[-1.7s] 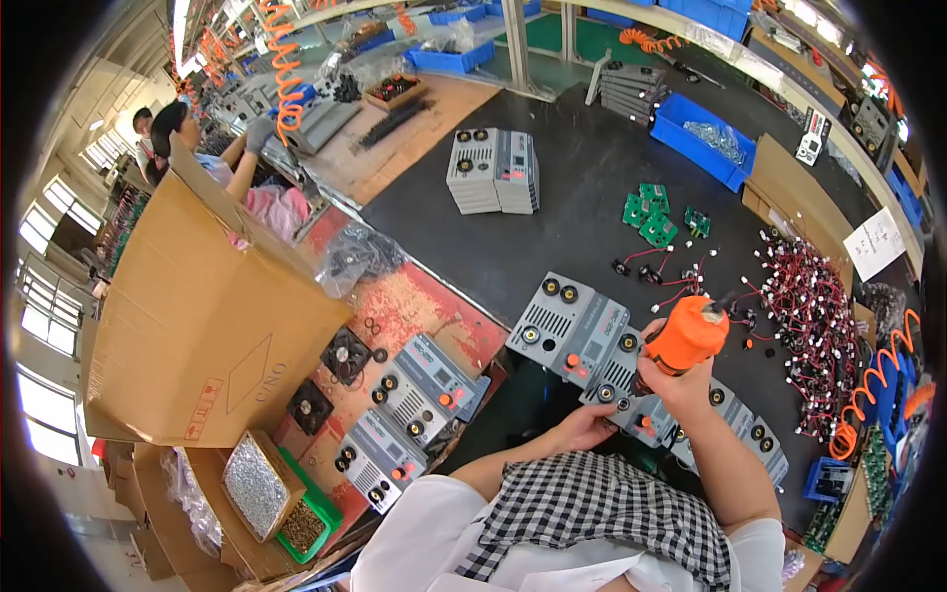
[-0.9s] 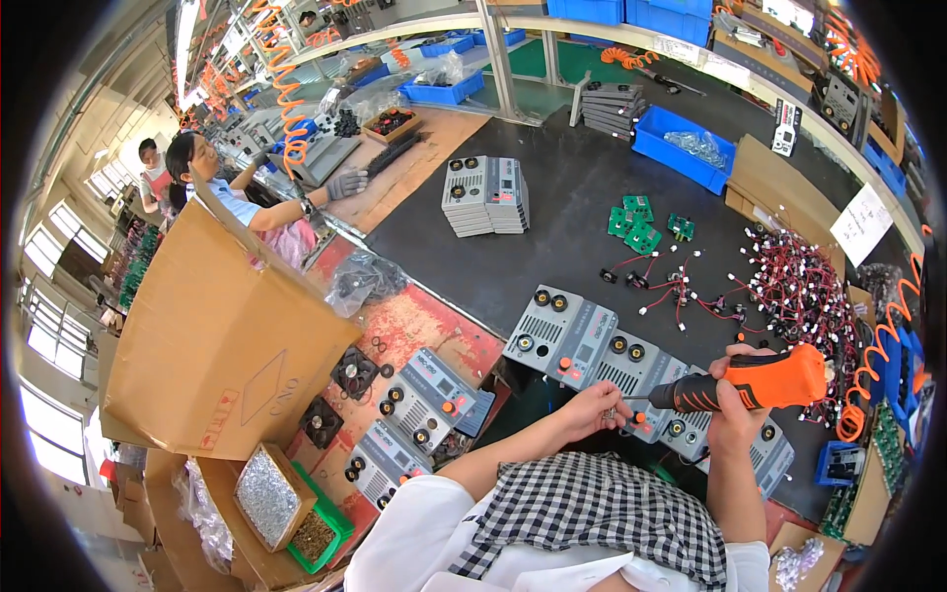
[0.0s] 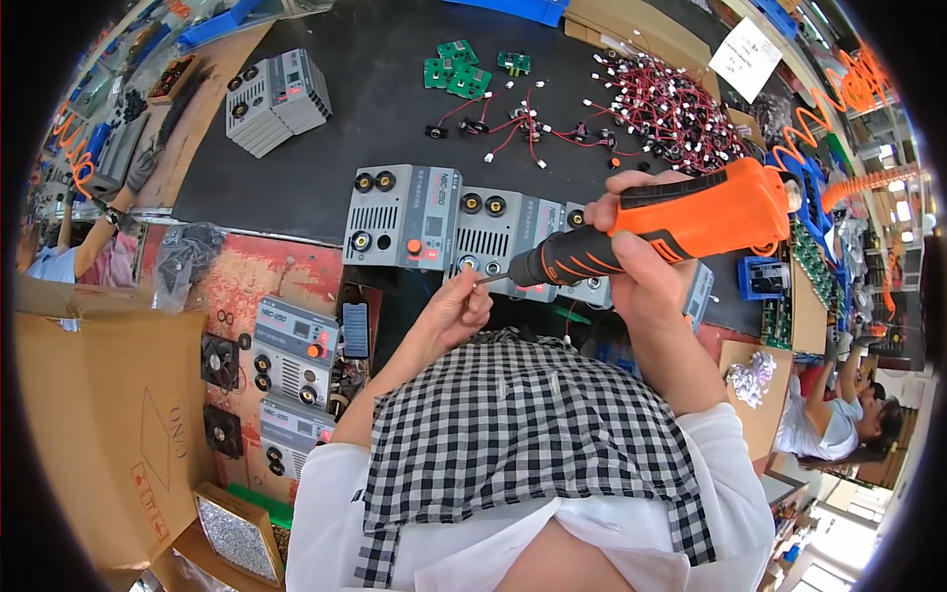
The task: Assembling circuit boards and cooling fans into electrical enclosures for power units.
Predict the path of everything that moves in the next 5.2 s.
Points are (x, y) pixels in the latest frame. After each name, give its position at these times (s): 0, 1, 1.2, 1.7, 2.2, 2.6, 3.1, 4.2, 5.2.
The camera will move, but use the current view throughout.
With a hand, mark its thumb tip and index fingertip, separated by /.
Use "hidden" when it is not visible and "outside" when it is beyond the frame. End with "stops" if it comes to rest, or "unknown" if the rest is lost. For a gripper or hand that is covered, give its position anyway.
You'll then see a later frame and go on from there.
orange electric screwdriver: (658, 226) (561, 197) (528, 202) (642, 219) (722, 274) (738, 271) (728, 252) (771, 299) (720, 224)
round socket with red wires: hidden hidden hidden hidden hidden hidden hidden (524, 123) (387, 294)
left hand: (464, 262)/(475, 292) (475, 276)/(492, 279) (477, 275)/(492, 278) (479, 304)/(488, 298) (521, 264)/(524, 268) (523, 259)/(526, 262) (514, 246)/(519, 263) (537, 140)/(532, 134) (373, 290)/(394, 279)
right hand: (624, 241)/(659, 185) (508, 234)/(513, 194) (475, 253)/(485, 196) (579, 241)/(613, 178) (688, 276)/(729, 236) (705, 274)/(742, 234) (699, 255)/(730, 215) (751, 294)/(780, 278) (723, 226)/(748, 180)

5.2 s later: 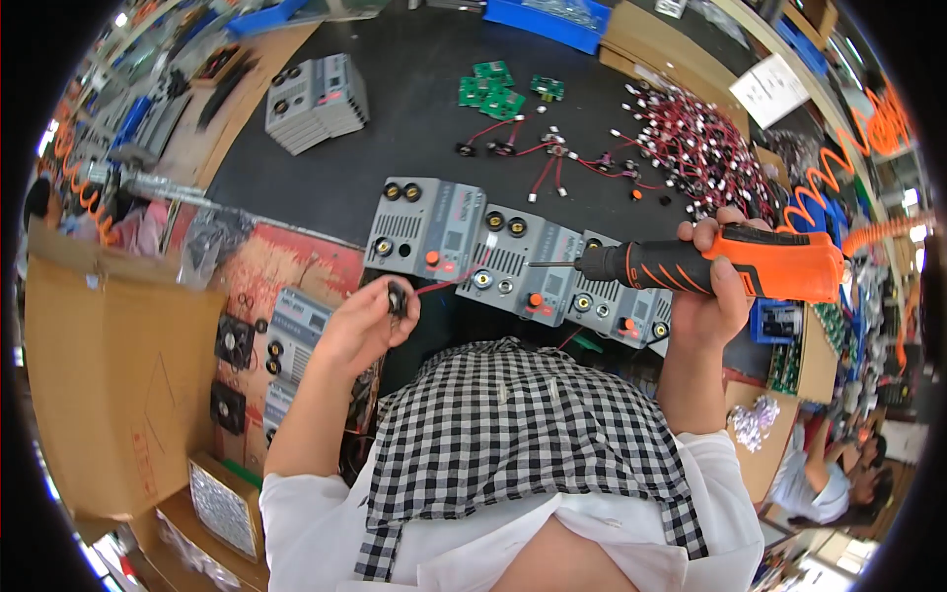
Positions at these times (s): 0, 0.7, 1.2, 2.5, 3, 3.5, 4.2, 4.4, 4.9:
orange electric screwdriver: (718, 265) (438, 132) (405, 132) (355, 140) (449, 165) (458, 182) (387, 169) (375, 168) (338, 180)
round socket with red wires: (397, 300) (414, 279) (414, 256) (409, 255) (395, 252) stops
left hand: (384, 295)/(406, 288) (410, 267)/(419, 266) (410, 263)/(413, 254) (405, 260)/(411, 246) (403, 280)/(412, 276) (398, 286)/(406, 297) (394, 262)/(411, 264) (398, 262)/(411, 261) (402, 264)/(411, 261)
right hand: (719, 267)/(750, 222) (403, 157)/(414, 115) (379, 157)/(384, 121) (333, 181)/(332, 156) (420, 178)/(434, 130) (430, 193)/(450, 141) (357, 203)/(360, 162) (348, 207)/(346, 168) (318, 231)/(315, 199)

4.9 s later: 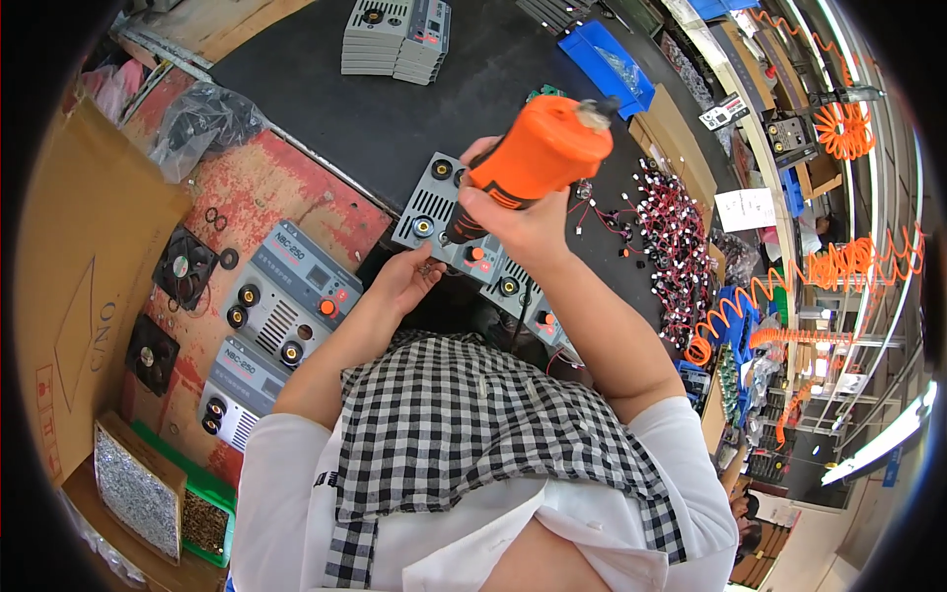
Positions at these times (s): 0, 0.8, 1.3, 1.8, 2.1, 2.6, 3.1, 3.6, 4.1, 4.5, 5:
orange electric screwdriver: (525, 163) (689, 295) (716, 332) (717, 325) (716, 319) (719, 317) (723, 347) (712, 294) (583, 321) (348, 314) (294, 299)
round socket with red wires: (519, 157) (519, 157) (519, 157) (519, 157) (519, 157) (519, 157) (518, 162) (502, 311) (334, 339) (342, 342) (331, 340)
left hand: (426, 244)/(433, 243) (485, 271)/(492, 276) (542, 274)/(542, 281) (548, 269)/(551, 274) (557, 266)/(559, 271) (561, 213)/(553, 229) (511, 167)/(514, 159) (490, 310)/(491, 300) (322, 331)/(325, 324) (326, 334)/(330, 330) (336, 343)/(335, 334)
right hand: (466, 196)/(477, 161) (674, 294)/(699, 263) (707, 330)/(728, 313) (704, 321)/(722, 306) (704, 317)/(723, 301) (713, 320)/(731, 301) (720, 346)/(733, 336) (724, 300)/(735, 265) (563, 342)/(585, 248) (309, 340)/(292, 258) (271, 337)/(243, 275)

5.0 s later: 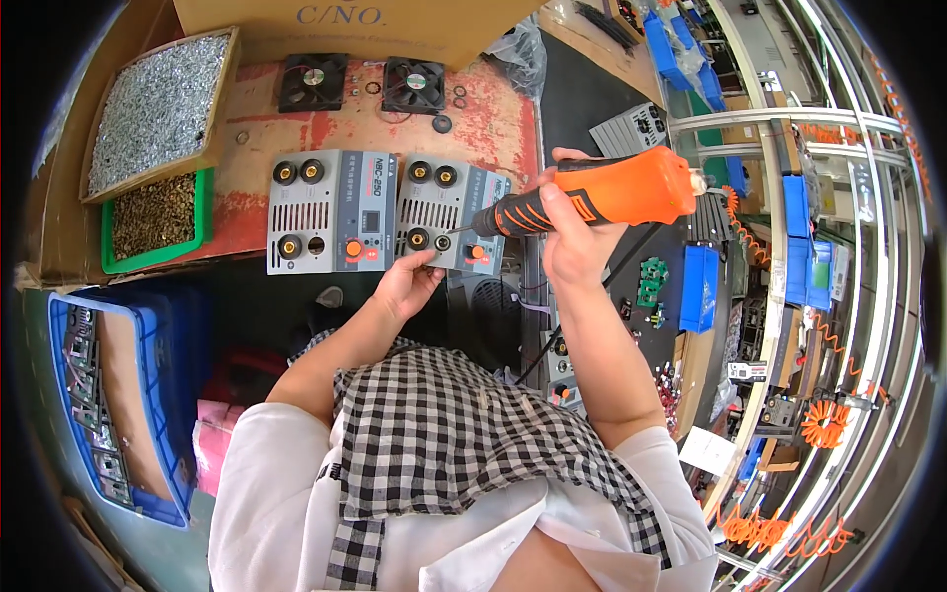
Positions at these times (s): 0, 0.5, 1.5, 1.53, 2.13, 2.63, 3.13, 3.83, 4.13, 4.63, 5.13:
orange electric screwdriver: (592, 195) (592, 195) (626, 246) (628, 253) (647, 295) (628, 288) (640, 280) (592, 224) (565, 210) (669, 367) (677, 477)
left hand: (431, 250)/(434, 246) (435, 251)/(438, 246) (431, 268)/(439, 265) (434, 272)/(442, 270) (447, 270)/(447, 282) (447, 269)/(448, 291) (439, 261)/(441, 285) (433, 243)/(441, 249) (429, 239)/(439, 243) (462, 299)/(472, 305) (565, 353)/(561, 354)
right hand: (547, 190)/(582, 158) (537, 189)/(569, 159) (585, 229)/(617, 206) (590, 239)/(625, 216) (622, 286)/(661, 259) (590, 285)/(639, 248) (600, 277)/(647, 238) (522, 225)/(560, 189) (488, 229)/(512, 194) (637, 355)/(674, 337) (670, 469)/(687, 468)

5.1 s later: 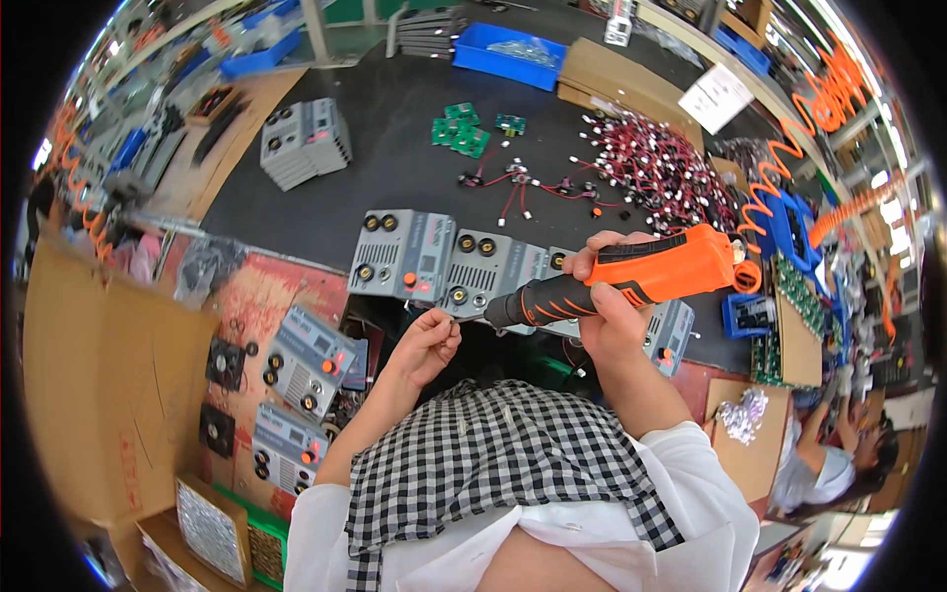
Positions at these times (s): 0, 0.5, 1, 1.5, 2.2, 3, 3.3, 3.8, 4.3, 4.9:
orange electric screwdriver: (624, 278) (679, 246) (703, 256) (687, 254) (235, 398) (196, 473) (198, 483) (210, 516) (214, 496) (221, 505)
round socket with red wires: (471, 179) (471, 179) (468, 179) (442, 148) (309, 509) (310, 477) (311, 479) stops
left hand: (445, 320)/(445, 324) (492, 271)/(498, 285) (457, 187)/(467, 179) (432, 156)/(436, 150) (314, 504)/(322, 493) (319, 476)/(317, 468) (322, 476)/(316, 468) (321, 478)/(313, 468) (346, 493)/(342, 484) (321, 507)/(331, 510)
right hand: (596, 292)/(627, 247) (657, 257)/(681, 226) (689, 269)/(706, 246) (682, 272)/(702, 234) (235, 412)/(202, 342) (212, 494)/(184, 469) (219, 505)/(191, 486) (241, 541)/(224, 534) (228, 512)/(194, 485) (232, 519)/(196, 489)

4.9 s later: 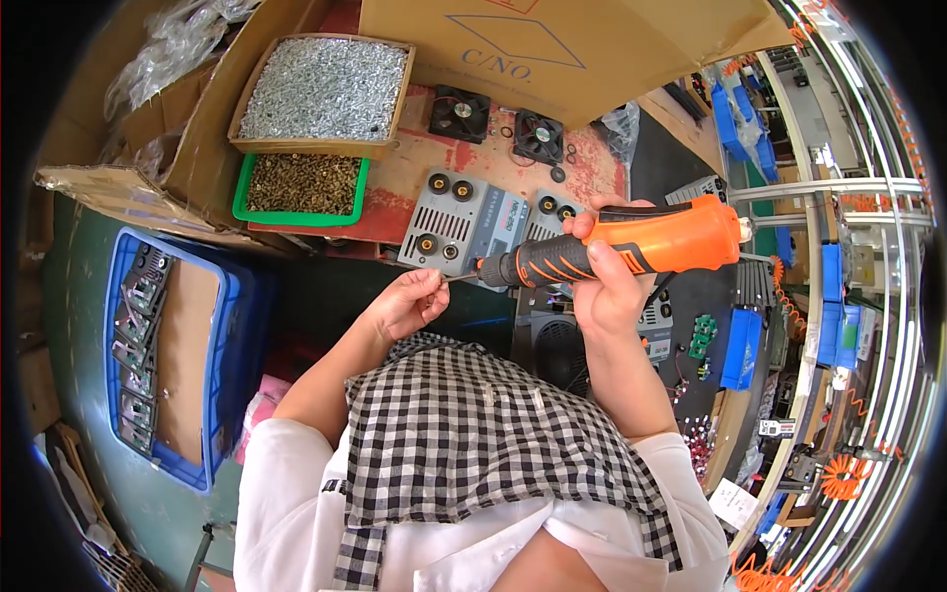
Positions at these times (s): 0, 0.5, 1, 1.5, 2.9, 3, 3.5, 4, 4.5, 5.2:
orange electric screwdriver: (621, 244) (598, 240) (563, 215) (517, 197) outside outside outside (267, 542) hidden hidden
left hand: (437, 274)/(436, 288) (430, 273)/(431, 292) (432, 259)/(448, 272) (440, 254)/(449, 257) (582, 324)/(593, 319) (576, 373)/(590, 371) (553, 431)/(560, 436) (565, 375)/(578, 375) (584, 346)/(604, 339) (457, 291)/(473, 245)
right hand: (592, 246)/(624, 201) (552, 252)/(597, 192) (503, 232)/(528, 186) (454, 226)/(472, 184) outside outside outside (275, 560)/(271, 549) (513, 485)/(508, 482) (560, 289)/(533, 284)

